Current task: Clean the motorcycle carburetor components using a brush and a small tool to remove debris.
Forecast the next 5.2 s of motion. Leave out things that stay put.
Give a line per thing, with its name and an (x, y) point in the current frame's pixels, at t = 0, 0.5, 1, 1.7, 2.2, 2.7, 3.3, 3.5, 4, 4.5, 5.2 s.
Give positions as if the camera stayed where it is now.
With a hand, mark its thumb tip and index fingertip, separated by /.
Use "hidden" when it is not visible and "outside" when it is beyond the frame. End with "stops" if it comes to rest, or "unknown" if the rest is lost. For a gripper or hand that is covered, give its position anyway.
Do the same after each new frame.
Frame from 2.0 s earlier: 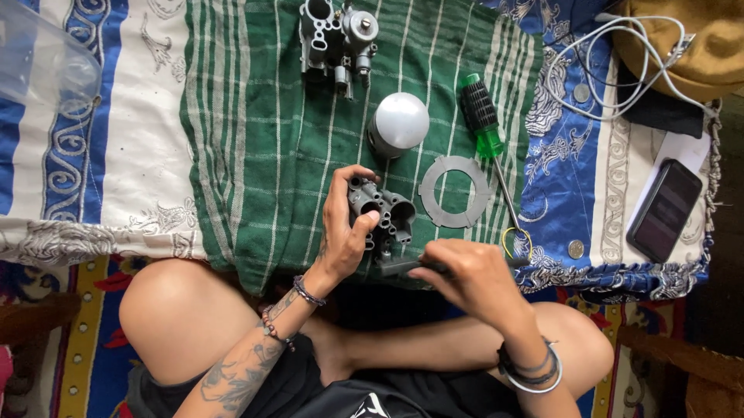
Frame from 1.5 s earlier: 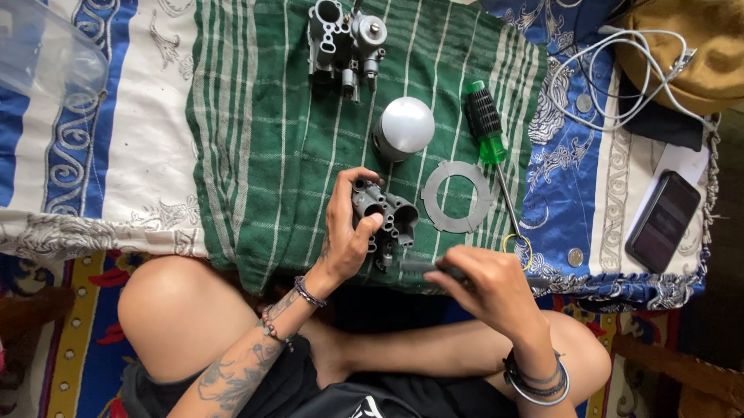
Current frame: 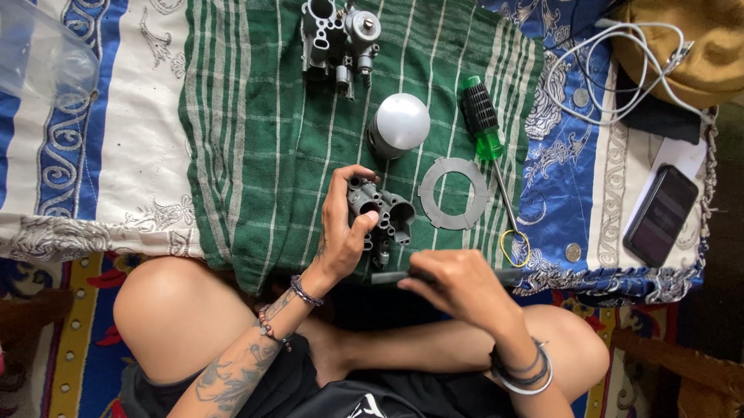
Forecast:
dark cleaning brush: (437, 278) (458, 267) (432, 263) (454, 265) (444, 265) (452, 263) (443, 261) (487, 246) (460, 230) (414, 222) (403, 302)
left hand: (375, 216)/(369, 175) (373, 217)/(369, 177) (373, 217)/(369, 177) (370, 213)/(367, 177) (370, 213)/(367, 178) (375, 216)/(369, 177) (375, 218)/(370, 177) (375, 217)/(370, 176) (378, 219)/(372, 177) (384, 225)/(380, 169) (375, 215)/(396, 179)
right hand: (405, 281)/(417, 279) (426, 272)/(440, 268) (407, 264)/(407, 256) (430, 266)/(438, 264) (421, 273)/(424, 259) (435, 263)/(432, 265) (428, 264)/(425, 265) (468, 250)/(466, 247) (433, 235)/(432, 226) (389, 255)/(398, 190) (397, 274)/(378, 259)

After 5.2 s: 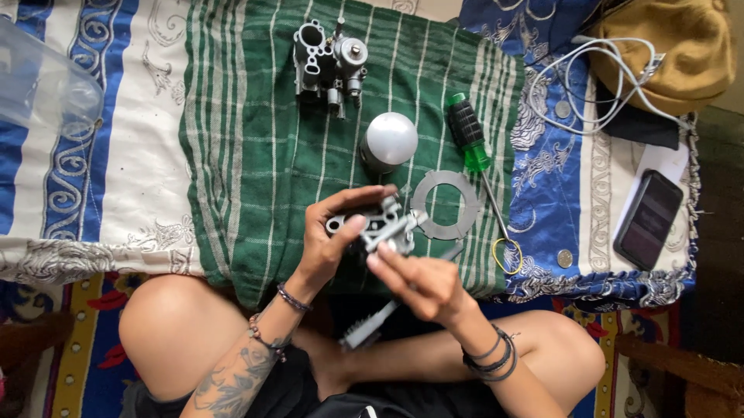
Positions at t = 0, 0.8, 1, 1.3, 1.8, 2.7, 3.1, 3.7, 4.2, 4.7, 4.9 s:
grey metal carburetor body: (378, 230) (379, 249) (374, 248) (375, 251) (386, 254) (402, 251) (402, 251) (402, 251) (402, 251) (402, 251) (409, 254)
dark cleaning brush: (396, 302) (467, 226) (429, 242) (439, 242) (489, 224) (446, 151) (459, 188) (457, 188) (459, 188) (500, 194) (483, 217)
carburetor with round silver cap: (330, 65) (330, 65) (330, 65) (330, 65) (330, 65) (352, 67) (347, 140) (320, 198) (322, 164) stops
silver piston: (389, 142) (389, 142) (389, 142) (389, 142) (389, 142) (425, 152) (430, 182) (428, 179) (424, 168) (413, 165) (413, 165)
left hand: (366, 219)/(386, 185) (335, 232)/(394, 225) (322, 231)/(393, 228) (318, 226)/(395, 229) (349, 224)/(401, 225) (369, 112)/(353, 40) (354, 188)/(353, 112) (315, 233)/(323, 164) (376, 233)/(355, 118) (449, 267)/(443, 206) (420, 296)/(405, 218)
right hand: (390, 276)/(371, 262) (413, 237)/(449, 232) (368, 266)/(411, 256) (387, 271)/(428, 251) (467, 266)/(469, 214) (399, 177)/(424, 119) (414, 206)/(437, 150) (414, 209)/(435, 152) (412, 208)/(441, 151) (518, 205)/(488, 167) (482, 219)/(472, 213)

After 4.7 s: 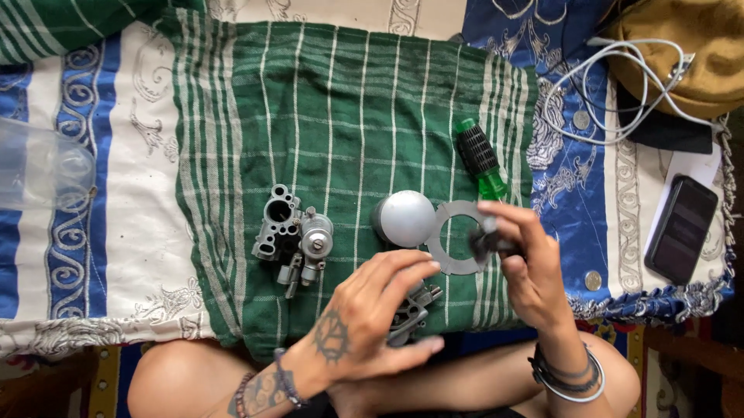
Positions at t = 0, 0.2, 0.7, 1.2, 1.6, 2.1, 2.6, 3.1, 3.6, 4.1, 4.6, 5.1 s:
grey metal carburetor body: (410, 309) (406, 301) (402, 305) (401, 302) (403, 299) (395, 302) (397, 300) (395, 300) (393, 297) (396, 298) (395, 298) (390, 299)
dark cleaning brush: (498, 243) (481, 260) (496, 252) (504, 261) (486, 260) (449, 289) (486, 275) (472, 275) (460, 288) (495, 272) (462, 275) (448, 296)
left hand: (445, 336)/(434, 265) (419, 347)/(399, 261) (393, 351)/(403, 271) (401, 348)/(400, 267) (394, 340)/(400, 272) (404, 341)/(403, 271) (398, 347)/(405, 265) (398, 344)/(405, 263) (397, 341)/(403, 262) stops
right hand: (517, 262)/(484, 207) (481, 266)/(470, 254) (463, 247)/(489, 267) (447, 253)/(464, 277) (447, 254)/(467, 270) (409, 288)/(435, 304) (440, 266)/(463, 288) (429, 271)/(453, 288) (413, 286)/(439, 303) (432, 261)/(457, 283) (418, 274)/(444, 287) (408, 293)/(431, 310)

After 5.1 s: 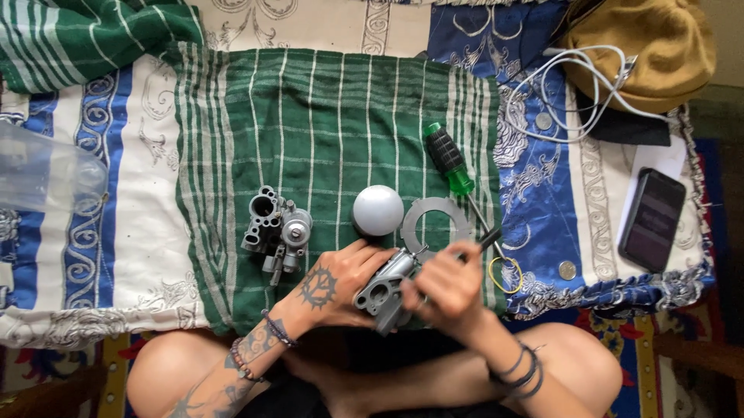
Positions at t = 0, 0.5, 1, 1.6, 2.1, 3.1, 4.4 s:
dark cleaning brush: (439, 279) (452, 271) (464, 263) (444, 273) (444, 270) (448, 264) (468, 265)
right hand: (401, 277)/(425, 294) (410, 275)/(431, 295) (428, 263)/(444, 276) (401, 277)/(421, 297) (400, 309)/(428, 274) (383, 308)/(420, 284) (391, 287)/(429, 276)

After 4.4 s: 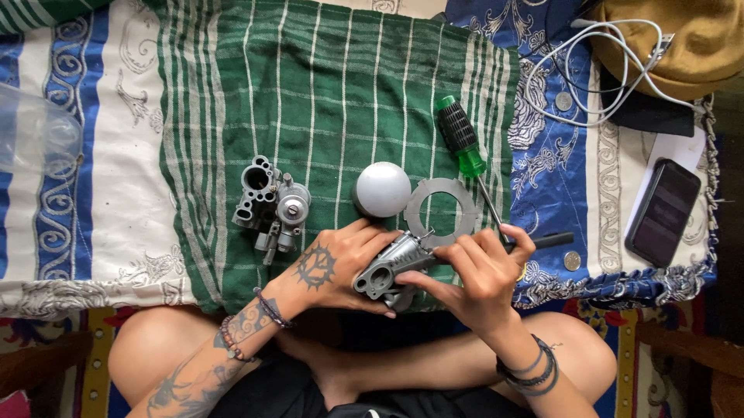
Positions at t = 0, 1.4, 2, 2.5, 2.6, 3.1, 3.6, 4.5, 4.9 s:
dark cleaning brush: (482, 250) (490, 254) (479, 240) (461, 248) (465, 245) (462, 285) (446, 318) (466, 297) (442, 319)
right hand: (400, 268)/(440, 260) (403, 264)/(449, 265) (407, 264)/(442, 250) (383, 271)/(416, 256) (387, 258)/(419, 249) (445, 282)/(454, 265) (419, 311)/(421, 302) (443, 287)/(445, 280) (413, 316)/(414, 301)

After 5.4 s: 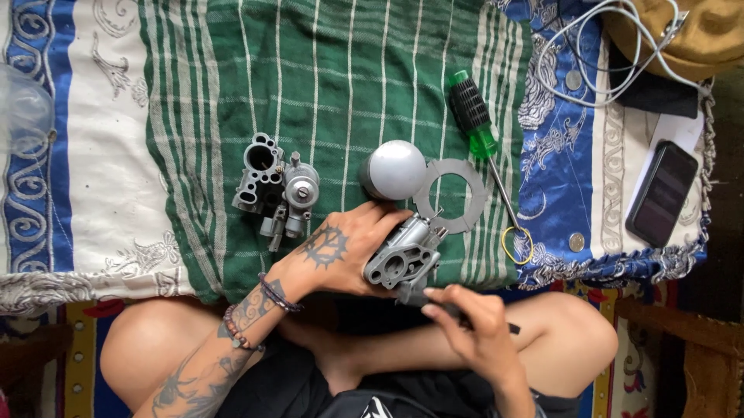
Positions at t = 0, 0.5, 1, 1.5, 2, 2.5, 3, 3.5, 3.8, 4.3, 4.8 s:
grey metal carburetor body: (403, 254) (404, 254) (407, 253) (413, 249) (410, 251) (411, 253) (413, 260) (414, 258) (414, 259) (428, 280) (428, 263)
dark cleaning brush: (458, 311) (467, 298) (465, 314) (423, 329) (430, 330) (482, 260) (506, 254) (518, 242) (502, 261) (512, 236) (502, 258)
left hand: (400, 297)/(410, 214) (402, 296)/(409, 212) (405, 295)/(411, 213) (416, 284)/(434, 201) (413, 284)/(433, 205) (413, 288)/(424, 198) (411, 301)/(429, 209) (415, 303)/(429, 207) (412, 306)/(428, 208) (422, 265)/(452, 254) (417, 284)/(451, 272)
right hand: (425, 310)/(432, 298) (440, 295)/(442, 282) (470, 289)/(484, 261) (445, 283)/(460, 253) (440, 293)/(459, 255) (474, 256)/(472, 215) (474, 253)/(455, 230) (486, 238)/(491, 239) (464, 256)/(472, 257) (504, 233)/(508, 230) (485, 256)/(482, 255)

